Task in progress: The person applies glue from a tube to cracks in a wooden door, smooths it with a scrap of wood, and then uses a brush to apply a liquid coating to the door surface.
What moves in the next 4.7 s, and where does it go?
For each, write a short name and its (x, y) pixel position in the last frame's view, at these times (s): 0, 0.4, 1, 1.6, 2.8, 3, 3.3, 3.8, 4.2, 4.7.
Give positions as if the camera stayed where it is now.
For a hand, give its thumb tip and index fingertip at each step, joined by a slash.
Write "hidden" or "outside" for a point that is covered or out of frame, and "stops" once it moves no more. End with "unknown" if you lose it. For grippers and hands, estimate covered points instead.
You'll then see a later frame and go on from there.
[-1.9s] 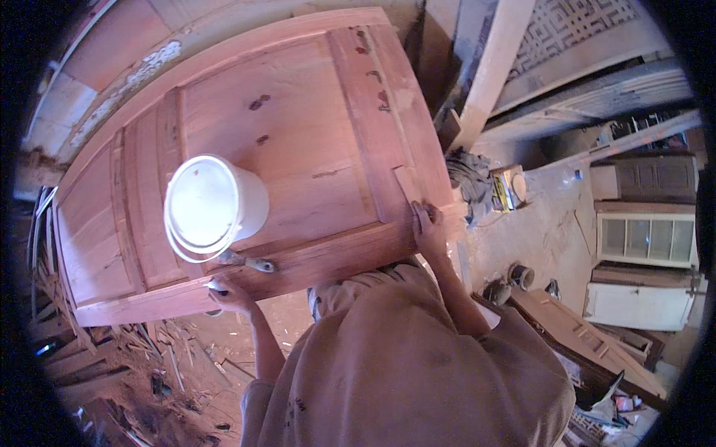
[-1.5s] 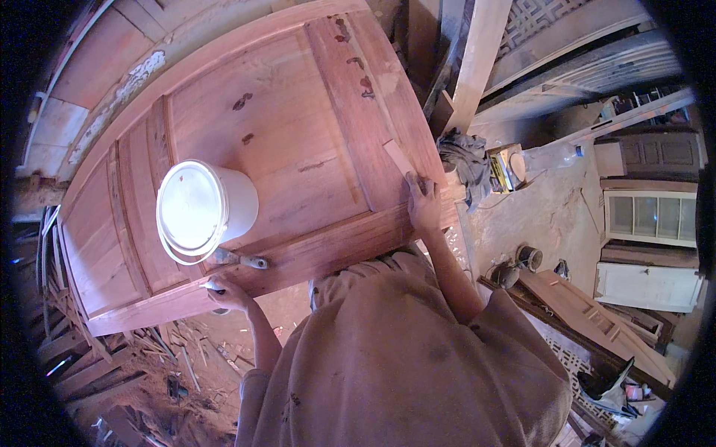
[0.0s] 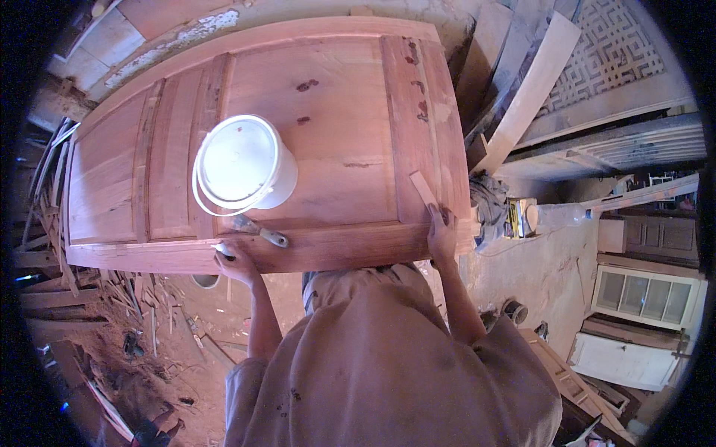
small white glue bottle: (225, 250) (229, 249) (322, 269) (416, 230) (452, 174) stops
thin flat wood strip: (426, 194) (455, 175) (376, 205) (386, 217) stops
left hand: (228, 243)/(221, 246) (233, 242)/(225, 242) (331, 263)/(324, 257) (428, 239)/(417, 228) (355, 294)/(350, 290) (349, 300)/(346, 297) stops
right hand: (435, 220)/(433, 204) (455, 199)/(456, 187) (386, 223)/(385, 209) (424, 233)/(409, 232) (451, 173)/(450, 174) stops

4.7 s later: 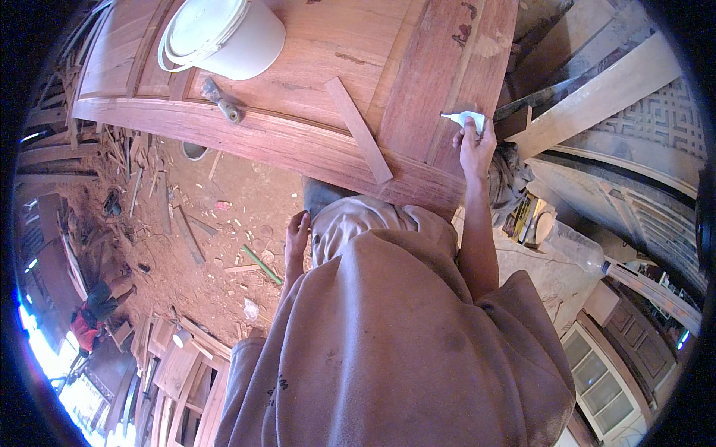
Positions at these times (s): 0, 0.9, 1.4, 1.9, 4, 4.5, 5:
small white glue bottle: (470, 121) (467, 122) (431, 120) (357, 99) (164, 71) (156, 70) (156, 70)
putty knife with worn handle: (222, 101) (222, 101) (222, 101) (222, 101) (222, 101) (222, 101) (256, 100)
left hand: (306, 214)/(306, 212) (305, 204)/(309, 199) outside outside (159, 201)/(164, 202) (149, 190)/(154, 191) (133, 177)/(137, 178)
right hand: (468, 117)/(466, 120) (471, 125)/(472, 121) (441, 122)/(442, 116) (376, 98)/(383, 93) (176, 73)/(183, 65) (173, 83)/(179, 69) (250, 130)/(260, 110)

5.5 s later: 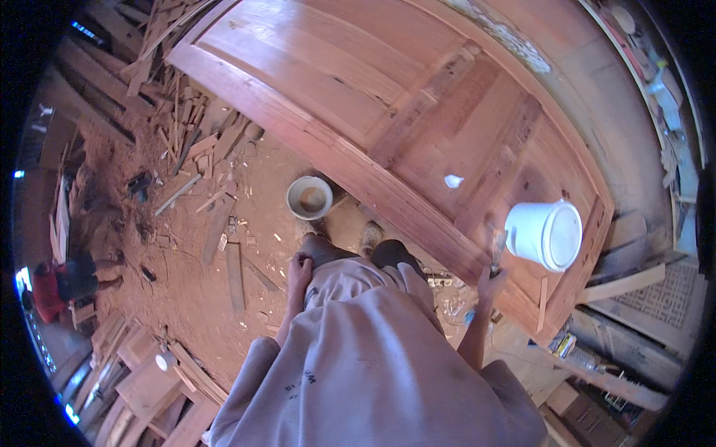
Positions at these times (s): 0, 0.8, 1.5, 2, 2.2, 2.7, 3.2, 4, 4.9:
putty knife with worn handle: (496, 253) (285, 84) (242, 27) (238, 21) (242, 24) (293, 75) (386, 159) (415, 180) (414, 175)
left hand: (310, 256)/(308, 255) (228, 151)/(228, 152) (220, 56)/(211, 56) (220, 56)/(212, 57) (220, 57)/(213, 57) (189, 104)/(186, 103) (221, 171)/(215, 171) (236, 179)/(229, 179) (231, 180)/(230, 183)
right hand: (488, 268)/(497, 269) (287, 95)/(288, 81) (239, 32)/(242, 28) (241, 32)/(240, 23) (242, 37)/(241, 26) (288, 96)/(292, 78) (385, 178)/(397, 159) (428, 203)/(431, 187) (432, 196)/(430, 177)

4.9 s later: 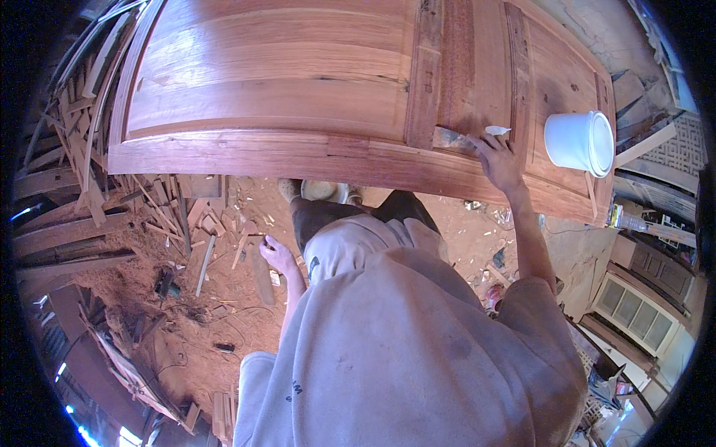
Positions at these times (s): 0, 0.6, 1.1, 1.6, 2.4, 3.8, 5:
putty knife with worn handle: (456, 140) (454, 137) (446, 135) (444, 136) (440, 138) (427, 180) (380, 175)
right hand: (483, 153)/(473, 136) (482, 148)/(469, 130) (456, 140)/(457, 134) (444, 128)/(447, 124) (451, 138)/(449, 135) (438, 192)/(453, 170) (474, 206)/(478, 196)

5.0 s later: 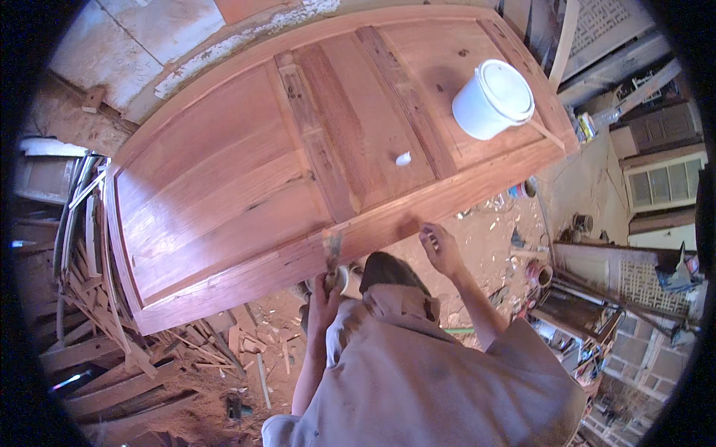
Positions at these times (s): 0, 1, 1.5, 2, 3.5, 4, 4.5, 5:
thin flat wood strip: (546, 133) (546, 133) (538, 128) (530, 123) hidden hidden hidden hidden
putty knife with worn handle: (332, 257) (442, 307) (464, 311) (433, 292) (378, 182) (376, 183) (378, 181) (365, 184)
left hand: (333, 290)/(325, 272) (454, 316)/(442, 316) (469, 304)/(457, 304) (438, 276)/(429, 281) (384, 188)/(365, 179) (381, 188)/(364, 181) (381, 191)/(367, 180) (368, 201)/(352, 188)
right hand: (418, 236)/(419, 225) (454, 307)/(442, 307) (518, 175)/(518, 172) (534, 134)/(540, 121) (546, 138)/(544, 129) (539, 135)/(537, 126) (516, 138)/(512, 129) (515, 144)/(511, 136)

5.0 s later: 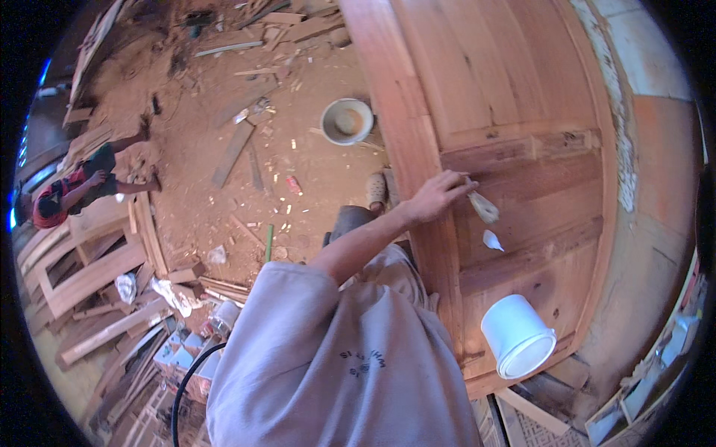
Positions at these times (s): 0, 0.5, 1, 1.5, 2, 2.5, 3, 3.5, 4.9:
thin flat wood strip: hidden hidden hidden (507, 317) (574, 215) (559, 202) (499, 148) (490, 149) (500, 157)
putty knife with worn handle: (478, 201) (476, 198) (466, 197) (456, 191) (466, 210) (471, 210) (474, 215) stops
left hand: (458, 200)/(477, 186) (457, 195)/(471, 181) (448, 195)/(465, 180) (448, 197)/(459, 180) (449, 200)/(460, 186) stops
right hand: (461, 351)/(468, 349) (447, 360)/(454, 358) (436, 364)/(443, 362) (485, 331)/(490, 326) (564, 217)/(572, 201) (549, 213)/(556, 199) (493, 163)/(492, 151) (484, 169)/(476, 157) (508, 178)/(482, 167)

